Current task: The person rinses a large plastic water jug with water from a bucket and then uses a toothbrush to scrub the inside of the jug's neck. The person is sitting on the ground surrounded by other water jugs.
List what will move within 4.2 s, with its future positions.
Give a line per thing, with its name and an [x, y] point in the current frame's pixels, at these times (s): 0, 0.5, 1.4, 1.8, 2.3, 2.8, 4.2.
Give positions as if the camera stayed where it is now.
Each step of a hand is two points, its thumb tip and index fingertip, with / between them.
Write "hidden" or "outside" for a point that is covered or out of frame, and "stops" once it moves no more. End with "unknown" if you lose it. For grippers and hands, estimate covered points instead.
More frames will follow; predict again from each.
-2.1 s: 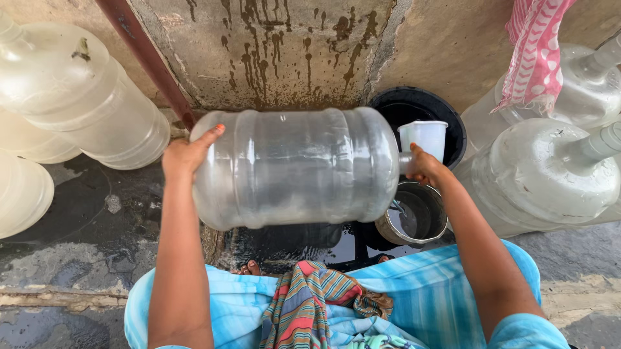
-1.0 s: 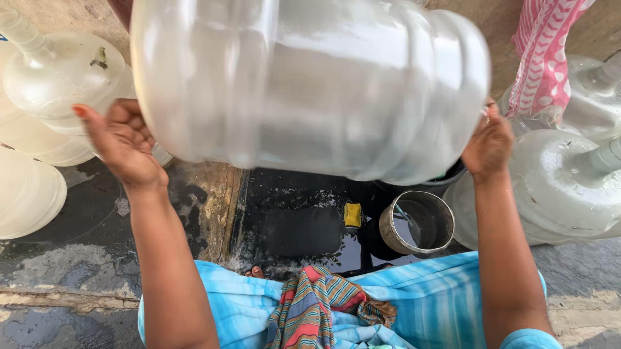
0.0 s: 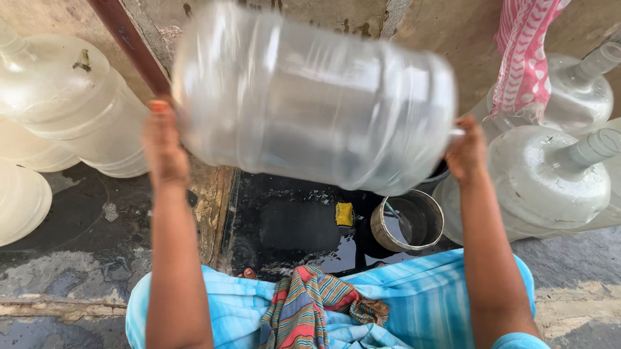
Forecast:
large clear plastic water jug: [312, 102] [298, 144] [305, 123] [314, 100] [297, 107] [307, 130] [296, 83]
left hand: [159, 114]/[179, 96] [151, 110]/[180, 137] [194, 120]/[180, 126] [220, 127]/[191, 98] [179, 113]/[168, 113] [220, 120]/[197, 120] [68, 142]/[113, 112]
right hand: [470, 118]/[456, 119] [429, 137]/[419, 148] [458, 115]/[441, 131] [463, 113]/[444, 113] [443, 129]/[439, 116] [428, 136]/[417, 139] [499, 110]/[488, 103]

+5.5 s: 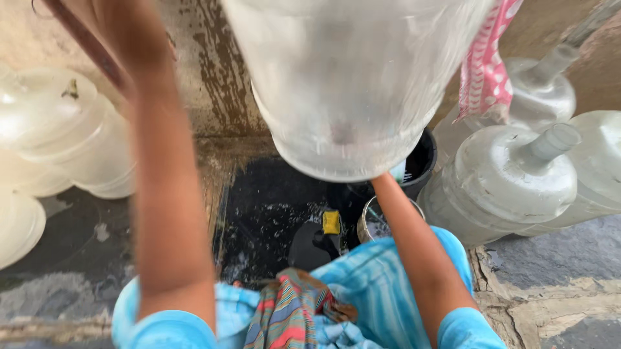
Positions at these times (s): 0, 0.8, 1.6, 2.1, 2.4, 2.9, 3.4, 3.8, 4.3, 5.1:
large clear plastic water jug: [349, 68] [252, 62] [385, 24] [303, 43] [283, 54] [279, 66] [221, 67] [379, 44] [226, 72] [206, 73]
left hand: [213, 28]/[217, 23] [271, 149]/[278, 140] [291, 132]/[310, 125] [291, 135]/[305, 127] [286, 138]/[297, 129] [228, 113]/[247, 102] [154, 99]/[193, 74] [188, 83]/[217, 71] [160, 106]/[181, 74] [147, 114]/[181, 76]
right hand: [338, 138]/[349, 112] [268, 152]/[277, 140] [305, 111]/[311, 98] [292, 125]/[300, 108] [287, 140]/[297, 124] [299, 137]/[308, 121] [319, 127]/[328, 110] [325, 126]/[334, 106] [313, 142]/[317, 118] [312, 139]/[316, 118]

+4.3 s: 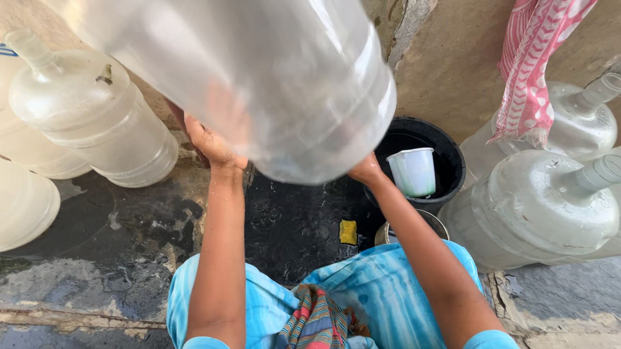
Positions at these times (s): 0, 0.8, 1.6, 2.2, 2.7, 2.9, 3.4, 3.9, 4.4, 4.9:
large clear plastic water jug: [257, 73] [237, 72] [259, 87] [409, 83] [304, 67] [421, 64] [352, 71] [343, 40] [377, 31] [354, 59]
left hand: [191, 102]/[214, 71] [176, 109]/[213, 72] [193, 100]/[224, 74] [219, 86]/[241, 65] [211, 97]/[233, 63] [264, 107]/[283, 76] [315, 143]/[336, 146] [304, 144]/[326, 144] [302, 139]/[324, 142] [205, 102]/[247, 99]
right hand: [333, 152]/[341, 128] [333, 149]/[340, 128] [342, 149]/[348, 128] [346, 143]/[353, 123] [336, 137]/[343, 115] [354, 118]/[365, 96] [341, 130]/[349, 115] [330, 132]/[340, 115] [341, 129]/[354, 110] [342, 141]/[356, 118]

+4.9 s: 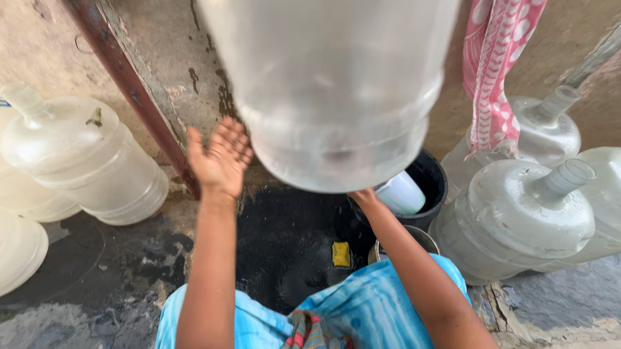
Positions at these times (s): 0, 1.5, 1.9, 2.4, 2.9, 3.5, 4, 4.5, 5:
large clear plastic water jug: [332, 82] hidden hidden hidden hidden hidden [253, 112] [318, 97] [370, 85]
left hand: [192, 131]/[232, 126] [219, 132]/[245, 96] [187, 120]/[212, 101] [226, 137]/[249, 108] [183, 127]/[207, 114] [232, 146]/[255, 113] [169, 141]/[196, 112] [265, 155]/[279, 153] [288, 156]/[305, 154]

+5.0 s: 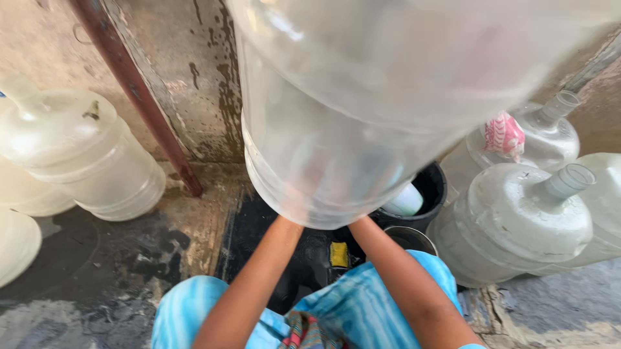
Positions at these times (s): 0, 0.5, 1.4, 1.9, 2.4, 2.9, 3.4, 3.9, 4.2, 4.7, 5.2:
large clear plastic water jug: [378, 92] [338, 92] hidden hidden hidden [224, 102] [376, 98] [232, 96] [395, 98] [219, 104] [379, 92]
left hand: [293, 161]/[310, 158] [295, 168]/[312, 164] [247, 149]/[269, 148] [186, 138]/[209, 123] [249, 144]/[269, 108] [170, 138]/[205, 112] [192, 132]/[237, 107] [159, 147]/[197, 109] [217, 137]/[252, 106] [165, 136]/[205, 110] [263, 151]/[276, 138]

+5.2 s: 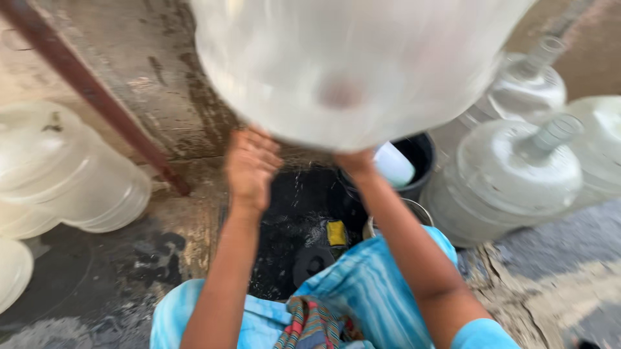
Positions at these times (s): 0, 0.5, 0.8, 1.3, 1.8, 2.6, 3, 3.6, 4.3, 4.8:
large clear plastic water jug: [354, 58] [358, 61] [546, 94] outside [577, 253] [579, 193] [579, 180] [598, 172] [598, 172] hidden
large clear plastic water jug: [505, 182] [505, 182] [505, 182] [505, 182] [505, 182] [505, 182] [541, 166] [517, 161] [485, 174] hidden
left hand: [242, 140]/[255, 124] [313, 143]/[330, 133] [394, 118]/[394, 85] outside outside [544, 239]/[588, 214] [499, 202]/[553, 203] [491, 191]/[537, 198] [246, 336]/[289, 283] unknown
right hand: [325, 123]/[330, 108] [329, 131]/[332, 119] [391, 112]/[387, 100] outside outside/[598, 250] [524, 228]/[576, 252] [527, 205]/[557, 223] [520, 225]/[512, 211] [479, 180]/[458, 168] [352, 86]/[340, 90]

